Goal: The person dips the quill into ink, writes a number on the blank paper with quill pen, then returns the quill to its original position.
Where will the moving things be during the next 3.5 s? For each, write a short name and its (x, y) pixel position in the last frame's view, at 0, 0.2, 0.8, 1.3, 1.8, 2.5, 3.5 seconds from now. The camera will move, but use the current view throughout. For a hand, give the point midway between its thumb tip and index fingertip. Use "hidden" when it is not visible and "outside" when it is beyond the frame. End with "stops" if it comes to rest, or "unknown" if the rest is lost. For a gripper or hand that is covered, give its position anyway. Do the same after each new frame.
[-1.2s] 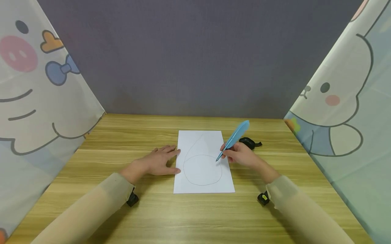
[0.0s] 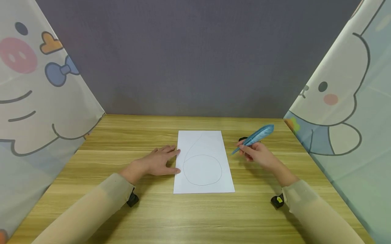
blue feather quill pen: (253, 138) (255, 141) (246, 154) (247, 158) (266, 160) stops
right hand: (240, 148) (240, 148) (241, 148) (244, 147) (263, 150) stops

